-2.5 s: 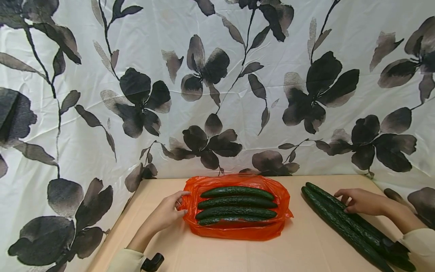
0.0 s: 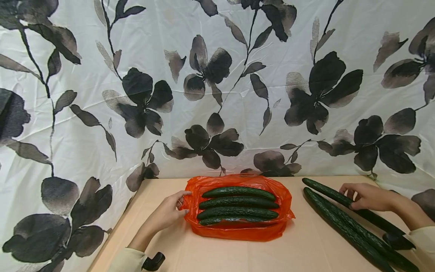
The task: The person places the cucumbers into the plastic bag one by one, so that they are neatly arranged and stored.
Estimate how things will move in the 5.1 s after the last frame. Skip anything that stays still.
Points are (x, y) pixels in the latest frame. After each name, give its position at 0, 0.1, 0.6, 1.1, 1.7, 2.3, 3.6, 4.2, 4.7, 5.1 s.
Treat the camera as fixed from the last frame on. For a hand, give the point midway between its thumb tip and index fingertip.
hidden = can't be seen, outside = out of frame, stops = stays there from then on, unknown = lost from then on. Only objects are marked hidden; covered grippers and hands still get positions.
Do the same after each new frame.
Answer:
dark green cucumber: (352, 205) (351, 203) (345, 199) (334, 195) (320, 189) (307, 186) (274, 187) (259, 190) (248, 193) (240, 195)
right hand: (345, 202) (344, 201) (336, 196) (327, 193) (314, 188) (302, 186) (271, 187) (256, 190) (246, 194) (239, 197)

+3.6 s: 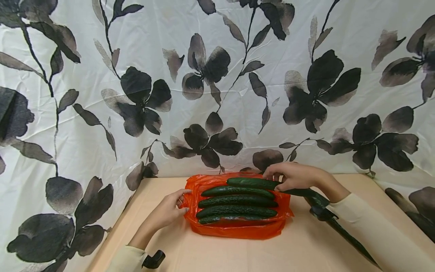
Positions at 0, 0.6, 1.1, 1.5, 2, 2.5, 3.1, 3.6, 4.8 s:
dark green cucumber: (272, 186) (257, 188) (246, 192) (239, 194) (236, 200) (235, 206) (237, 211) stops
right hand: (269, 186) (255, 189) (244, 193) (237, 196) (232, 202) (230, 209) (236, 209) (253, 201) (294, 197)

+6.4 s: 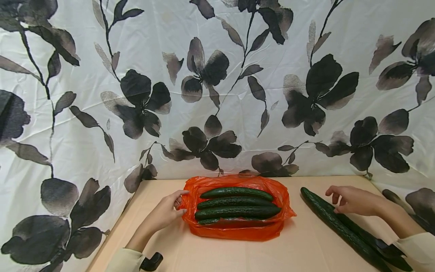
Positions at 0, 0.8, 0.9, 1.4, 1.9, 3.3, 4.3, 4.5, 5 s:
long dark green cucumber: (354, 228) (354, 228) (354, 228) (354, 229) (355, 224) (355, 222) (330, 201) (325, 198) (310, 195)
right hand: (331, 206) (338, 219) (338, 219) (334, 212) (340, 213) (343, 212) (320, 197) (315, 194) (301, 192)

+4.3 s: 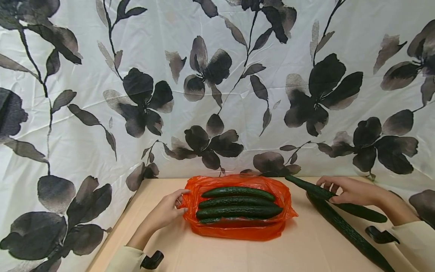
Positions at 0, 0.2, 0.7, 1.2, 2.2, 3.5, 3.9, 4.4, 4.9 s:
long dark green cucumber: (332, 198) (327, 195) (312, 192) (298, 190) (267, 185) (240, 191) (238, 195) (239, 202) (240, 201)
right hand: (322, 194) (317, 192) (303, 190) (289, 187) (259, 185) (233, 191) (232, 196) (235, 200) (248, 199)

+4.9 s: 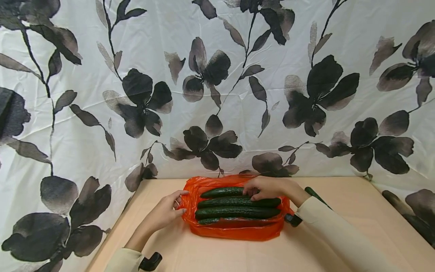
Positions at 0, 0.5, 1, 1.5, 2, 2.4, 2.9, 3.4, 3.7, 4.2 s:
tapered dark green cucumber: (317, 197) (317, 197) (317, 197) (317, 197) (317, 197) (317, 197) (317, 197) (317, 197) (317, 197) (344, 228)
right hand: (246, 199) (260, 193) (278, 195) (296, 197) (309, 200) (316, 201) (324, 207) (330, 213) stops

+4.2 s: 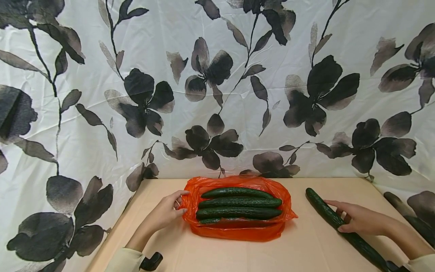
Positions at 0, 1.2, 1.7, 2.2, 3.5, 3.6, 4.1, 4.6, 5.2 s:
tapered dark green cucumber: (346, 230) (345, 220) (341, 218) (331, 209) (297, 183) (295, 182) (285, 179) (274, 179) (261, 180)
right hand: (332, 217) (332, 216) (333, 217) (322, 208) (290, 183) (288, 183) (279, 181) (270, 181) (257, 182)

